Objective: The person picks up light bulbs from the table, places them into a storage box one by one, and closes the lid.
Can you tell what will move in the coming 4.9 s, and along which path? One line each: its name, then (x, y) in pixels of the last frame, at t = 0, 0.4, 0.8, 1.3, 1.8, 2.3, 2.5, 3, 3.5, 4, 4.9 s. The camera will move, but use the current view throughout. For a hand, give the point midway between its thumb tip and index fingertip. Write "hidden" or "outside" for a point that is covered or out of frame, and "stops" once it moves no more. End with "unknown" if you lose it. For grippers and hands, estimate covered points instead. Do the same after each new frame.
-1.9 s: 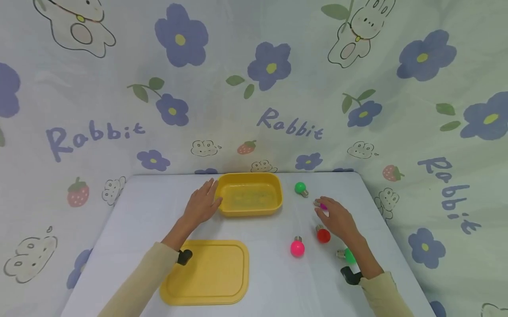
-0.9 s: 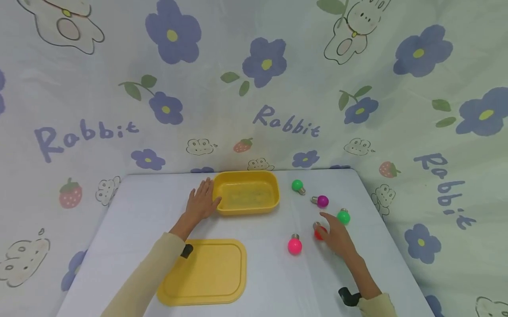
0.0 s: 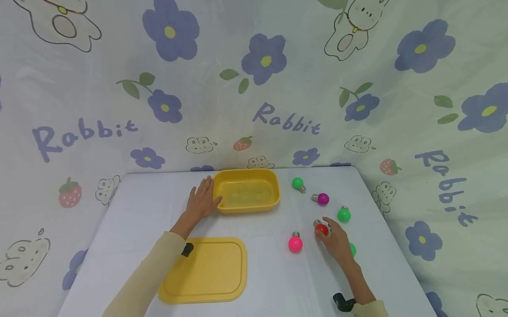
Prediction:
red light bulb: (321, 229) (321, 229) (321, 228) (319, 223) (311, 210) (295, 194) (285, 192) (260, 185) (243, 181) (237, 181) (233, 185)
right hand: (313, 227) (312, 230) (311, 229) (310, 224) (302, 211) (286, 196) (277, 193) (251, 186) (233, 182) (228, 180) (226, 186)

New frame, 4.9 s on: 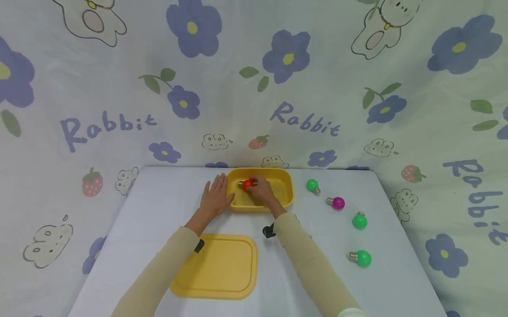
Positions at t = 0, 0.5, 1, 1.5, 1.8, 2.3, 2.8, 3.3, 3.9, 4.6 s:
pink light bulb: (308, 248) (308, 248) (308, 248) (308, 248) (308, 248) (308, 248) (308, 248) (309, 248) (308, 247) (299, 235)
right hand: (240, 184) (241, 183) (248, 179) (269, 182) (281, 197) (293, 228) (300, 241) (302, 247) (301, 248) (293, 238)

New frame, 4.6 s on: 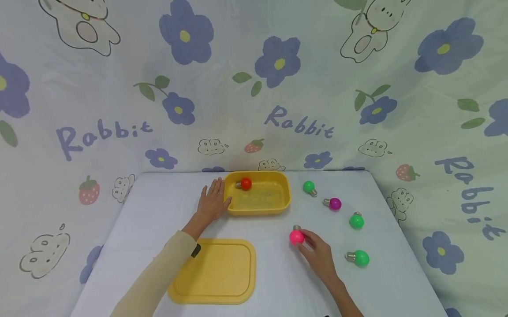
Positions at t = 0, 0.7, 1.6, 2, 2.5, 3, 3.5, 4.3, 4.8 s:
pink light bulb: (296, 237) (277, 221) (257, 196) (257, 188) stops
right hand: (290, 240) (271, 223) (249, 196) (248, 189) (247, 188) (247, 189) (246, 188) (272, 179) (293, 181)

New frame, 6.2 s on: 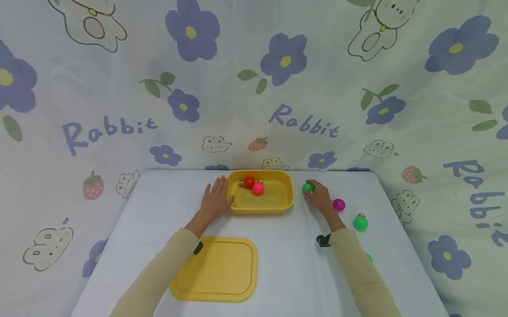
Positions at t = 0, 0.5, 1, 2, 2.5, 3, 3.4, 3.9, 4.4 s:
green light bulb: (308, 188) (302, 181) (290, 176) (276, 180) (274, 179) (272, 180) stops
right hand: (299, 187) (293, 179) (281, 175) (266, 180) (265, 178) (262, 179) (260, 181) stops

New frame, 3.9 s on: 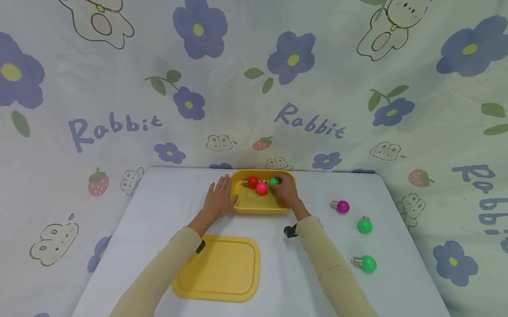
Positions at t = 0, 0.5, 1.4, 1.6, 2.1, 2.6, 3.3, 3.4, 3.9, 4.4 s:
right hand: (264, 182) (264, 182) (267, 176) (272, 178) (294, 200) (338, 228) (360, 256) (359, 256) stops

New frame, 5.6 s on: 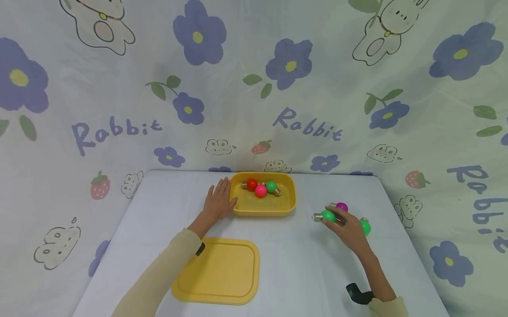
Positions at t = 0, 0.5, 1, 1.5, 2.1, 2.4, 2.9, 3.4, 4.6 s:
green light bulb: (326, 217) (310, 205) (292, 196) (277, 194) (271, 195) (271, 195) (270, 196) (270, 197) (270, 201)
right hand: (317, 217) (300, 205) (282, 196) (266, 193) (261, 194) (261, 195) (260, 196) (259, 197) (286, 193)

